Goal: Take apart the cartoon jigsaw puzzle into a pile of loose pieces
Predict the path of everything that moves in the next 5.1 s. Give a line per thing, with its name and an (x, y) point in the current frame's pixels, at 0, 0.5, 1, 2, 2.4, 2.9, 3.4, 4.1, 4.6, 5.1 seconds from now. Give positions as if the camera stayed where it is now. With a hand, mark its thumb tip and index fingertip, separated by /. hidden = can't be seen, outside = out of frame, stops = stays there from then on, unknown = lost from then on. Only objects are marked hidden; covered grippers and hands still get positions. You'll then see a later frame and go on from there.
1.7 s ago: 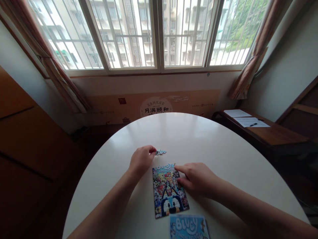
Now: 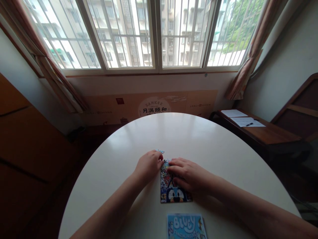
small jigsaw piece: (163, 161) (165, 160) (153, 150) hidden hidden hidden hidden hidden hidden hidden
small jigsaw piece: hidden hidden hidden hidden hidden hidden (165, 161) (159, 154) (154, 153) hidden
left hand: (162, 161)/(162, 162) (162, 159)/(164, 161) (151, 150)/(153, 150) (162, 159)/(163, 159) (164, 163)/(166, 164) (165, 162)/(166, 163) (164, 162)/(166, 161) (158, 155)/(160, 154) (152, 152)/(152, 152) (163, 158)/(164, 157)
right hand: (175, 180)/(166, 173) (175, 180)/(166, 172) (175, 180)/(166, 171) (177, 167)/(171, 163) (175, 171)/(170, 164) (175, 172)/(169, 164) (175, 173)/(169, 164) (175, 173)/(169, 164) (175, 173)/(169, 164) (173, 176)/(167, 163)

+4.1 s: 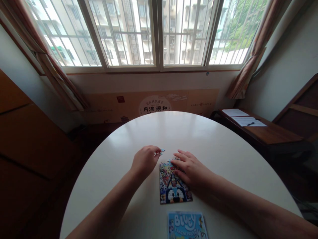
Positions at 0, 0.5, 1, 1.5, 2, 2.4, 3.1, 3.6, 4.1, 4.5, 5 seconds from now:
small jigsaw piece: hidden hidden hidden hidden hidden hidden (168, 163) (168, 162) (167, 162) (158, 151) (154, 150)
left hand: (159, 154)/(161, 153) (153, 150)/(153, 150) (164, 156)/(165, 156) (167, 163)/(167, 163) (167, 163)/(167, 162) (167, 164)/(166, 163) (164, 163)/(166, 164) (164, 161)/(166, 161) (163, 160)/(166, 161) (155, 152)/(158, 152) (151, 149)/(152, 149)
right hand: (175, 171)/(170, 163) (175, 171)/(169, 162) (174, 174)/(168, 161) (177, 175)/(172, 164) (177, 175)/(172, 161) (176, 176)/(172, 163) (176, 176)/(171, 163) (176, 177)/(171, 164) (174, 177)/(167, 170) stops

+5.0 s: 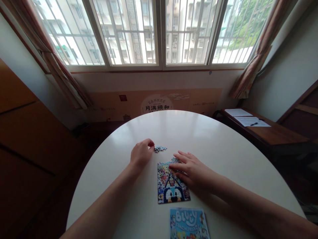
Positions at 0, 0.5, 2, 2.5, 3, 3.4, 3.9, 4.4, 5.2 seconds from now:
small jigsaw piece: hidden hidden hidden (172, 161) (171, 161) (171, 161) (158, 148) (158, 148) hidden
left hand: (153, 147)/(154, 147) (166, 156)/(168, 154) (169, 162)/(171, 161) (169, 161)/(173, 159) (166, 162)/(172, 160) (167, 162)/(172, 160) (159, 150)/(160, 148) (159, 149)/(161, 147) (170, 162)/(171, 164)
right hand: (176, 175)/(169, 168) (182, 173)/(177, 166) (179, 176)/(175, 167) (180, 176)/(175, 167) (180, 176)/(175, 167) (180, 176)/(175, 168) (180, 176)/(175, 167) (179, 176)/(175, 167) (179, 177)/(176, 171)

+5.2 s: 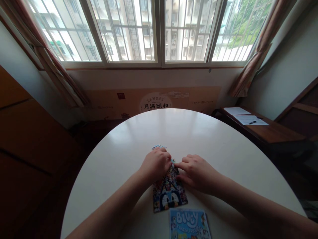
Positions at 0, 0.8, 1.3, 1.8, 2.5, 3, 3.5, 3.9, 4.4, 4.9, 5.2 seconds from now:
cartoon jigsaw puzzle: (168, 186) (168, 186) (168, 186) (168, 186) (168, 186) (172, 180) (180, 173) (180, 176) (180, 180) stops
small jigsaw piece: (173, 161) (173, 160) (172, 157) (155, 143) hidden hidden hidden hidden hidden hidden hidden
left hand: (170, 161)/(171, 164) (169, 162)/(172, 161) (168, 156)/(171, 157) (153, 144)/(155, 144) (157, 147)/(158, 147) (160, 151)/(160, 153) (166, 161)/(167, 160) stops
right hand: (179, 177)/(176, 171) (179, 177)/(175, 170) (179, 177)/(176, 171) (179, 178)/(176, 170) (179, 177)/(175, 170) (183, 174)/(180, 167) (185, 170)/(178, 163) (180, 179)/(171, 168) (180, 184)/(171, 171) stops

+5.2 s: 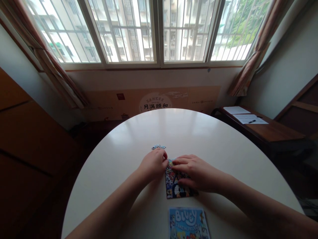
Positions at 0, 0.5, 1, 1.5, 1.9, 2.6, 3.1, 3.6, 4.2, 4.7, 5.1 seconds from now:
small jigsaw piece: hidden hidden (166, 159) (167, 158) (167, 158) (159, 148) (153, 151) hidden hidden hidden hidden
left hand: (166, 161)/(166, 161) (165, 160)/(166, 161) (165, 159)/(168, 157) (164, 159)/(167, 159) (165, 159)/(167, 158) (158, 150)/(158, 150) (151, 150)/(152, 150) (153, 146)/(155, 146) (167, 161)/(168, 162) stops

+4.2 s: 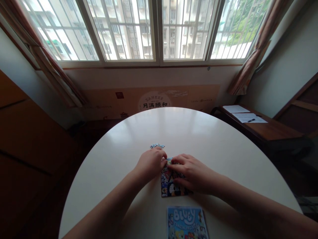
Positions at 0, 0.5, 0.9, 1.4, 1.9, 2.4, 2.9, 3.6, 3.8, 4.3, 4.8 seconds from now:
small jigsaw piece: hidden (168, 160) (168, 160) (162, 147) (155, 145) hidden hidden hidden hidden hidden hidden
small jigsaw piece: hidden hidden hidden hidden hidden hidden (169, 158) (166, 153) (153, 142) hidden hidden
left hand: (165, 160)/(167, 161) (164, 160)/(166, 161) (163, 161)/(166, 162) (158, 149)/(160, 149) (153, 145)/(154, 145) (160, 150)/(162, 150) (167, 159)/(169, 160) (163, 152)/(165, 151) (153, 143)/(153, 141) (143, 149)/(143, 145) (148, 145)/(148, 146)
right hand: (175, 182)/(166, 168) (174, 182)/(167, 171) (174, 183)/(167, 171) (174, 182)/(165, 169) (174, 182)/(165, 169) (173, 181)/(164, 168) (181, 177)/(174, 169) stops

